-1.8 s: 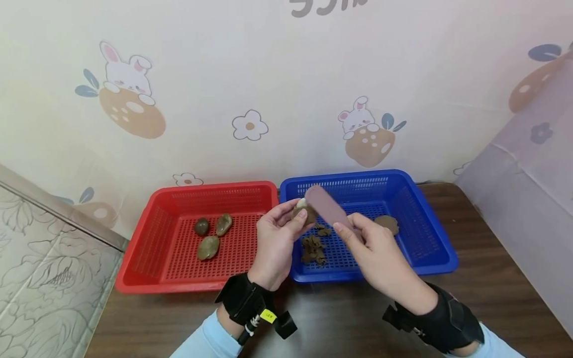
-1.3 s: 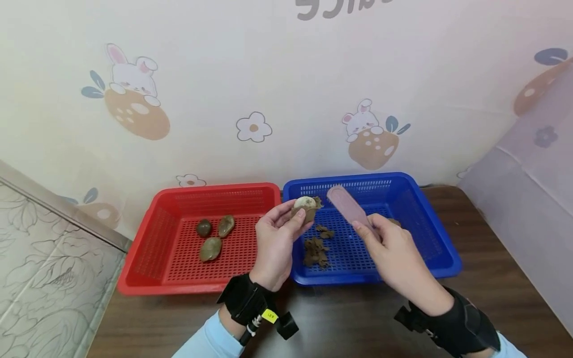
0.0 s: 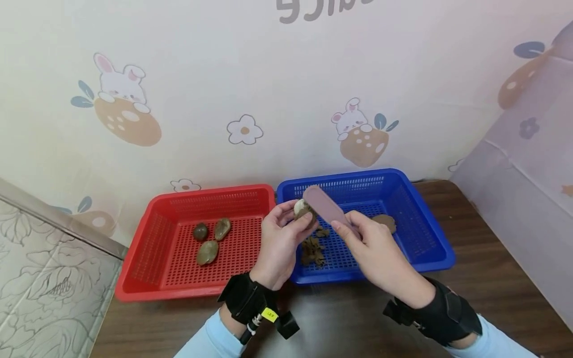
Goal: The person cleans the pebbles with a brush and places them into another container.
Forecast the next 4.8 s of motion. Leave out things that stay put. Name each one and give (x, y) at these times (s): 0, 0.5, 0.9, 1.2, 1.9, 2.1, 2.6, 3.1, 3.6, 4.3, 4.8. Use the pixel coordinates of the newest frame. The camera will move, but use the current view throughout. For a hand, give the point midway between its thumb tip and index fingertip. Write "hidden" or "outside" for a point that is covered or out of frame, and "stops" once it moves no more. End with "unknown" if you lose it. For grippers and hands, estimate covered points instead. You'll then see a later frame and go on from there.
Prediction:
pink scrubbing brush: (330, 211) (329, 215) (340, 213) (326, 209) (328, 208) (332, 208) (321, 218) (332, 214) stops
white pebble: (304, 210) (306, 215) (306, 212) (299, 208) (304, 211) (303, 208) (297, 209) (300, 207) (292, 204) (293, 209) (293, 210)
left hand: (313, 207) (319, 213) (315, 210) (314, 205) (312, 204) (308, 203) (303, 199) (303, 200) (292, 199) (298, 202) (300, 203)
right hand: (347, 226) (343, 231) (354, 228) (345, 223) (345, 222) (347, 222) (336, 234) (347, 229) stops

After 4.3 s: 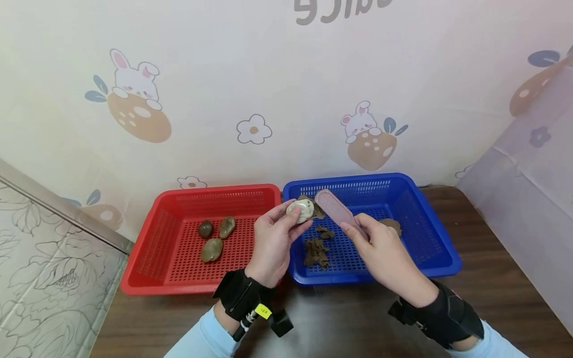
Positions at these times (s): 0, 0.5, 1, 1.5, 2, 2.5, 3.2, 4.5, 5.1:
left hand: (307, 202) (308, 204) (313, 204) (312, 201) (310, 201) (317, 200) (320, 205) (310, 206) (313, 206)

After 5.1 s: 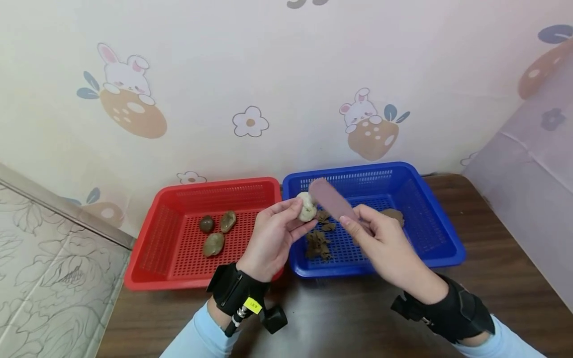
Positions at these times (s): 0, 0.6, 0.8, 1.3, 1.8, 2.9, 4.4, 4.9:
pink scrubbing brush: (338, 204) (342, 205) (339, 202) (335, 206) (329, 213) (333, 207) (358, 196) (353, 201)
white pebble: (306, 207) (305, 205) (304, 202) (305, 208) (303, 212) (303, 202) (248, 193) (251, 207)
left hand: (311, 199) (312, 201) (312, 203) (318, 206) (319, 205) (307, 198) (259, 191) (258, 211)
right hand: (354, 224) (356, 221) (355, 221) (354, 226) (352, 226) (354, 224) (373, 212) (369, 219)

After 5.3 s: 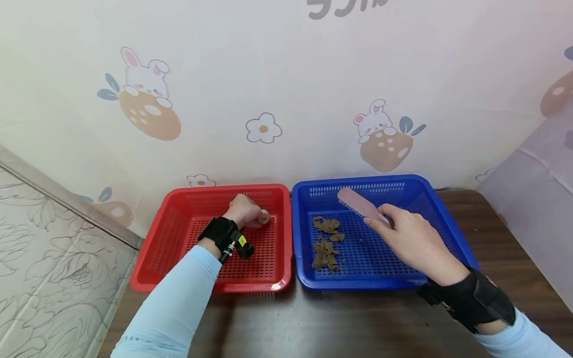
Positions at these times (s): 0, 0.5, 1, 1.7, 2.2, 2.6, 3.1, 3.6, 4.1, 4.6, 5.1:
pink scrubbing brush: (364, 207) (366, 209) (374, 199) (396, 194) (410, 197) (410, 203) (423, 201) stops
left hand: (274, 219) (272, 225) (267, 219) (313, 180) (370, 196) (396, 211) (411, 221) (420, 226) (422, 234) (422, 239) (423, 239)
right hand: (380, 223) (379, 225) (391, 215) (416, 211) (428, 217) (429, 224) (435, 220) stops

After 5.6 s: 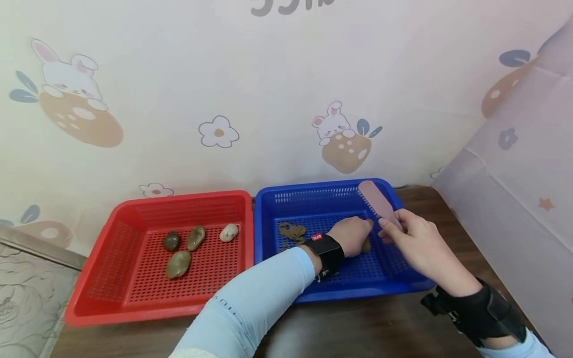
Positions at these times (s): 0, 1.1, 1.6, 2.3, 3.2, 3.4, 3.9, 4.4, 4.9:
pink scrubbing brush: (382, 206) (343, 219) (318, 234) (303, 239) (306, 229) (309, 229) (316, 225) (323, 223) (321, 221)
olive-brown muddy pebble: (366, 242) (289, 235) (277, 235) (270, 224) (264, 228) (264, 229) (270, 231) stops
left hand: (376, 242) (306, 224) (288, 224) (280, 216) (275, 218) (275, 218) (279, 221) stops
right hand: (393, 224) (361, 238) (341, 255) (325, 253) (325, 248) (327, 247) (333, 243) (337, 241) (337, 240)

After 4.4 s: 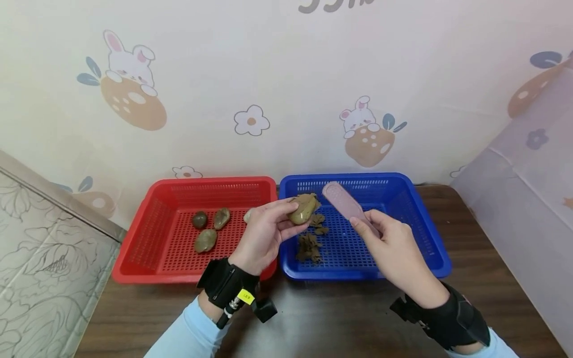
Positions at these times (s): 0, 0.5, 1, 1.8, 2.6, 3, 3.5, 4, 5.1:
pink scrubbing brush: (349, 207) (347, 205) (335, 219) (351, 209) (343, 216) (335, 226) (336, 222) (335, 220) (337, 218)
olive-brown muddy pebble: (304, 209) (305, 212) (303, 211) (308, 215) (311, 213) (310, 217) stops
right hand: (362, 224) (362, 223) (354, 233) (365, 228) (361, 235) (359, 242) (358, 238) (359, 234) (355, 236)

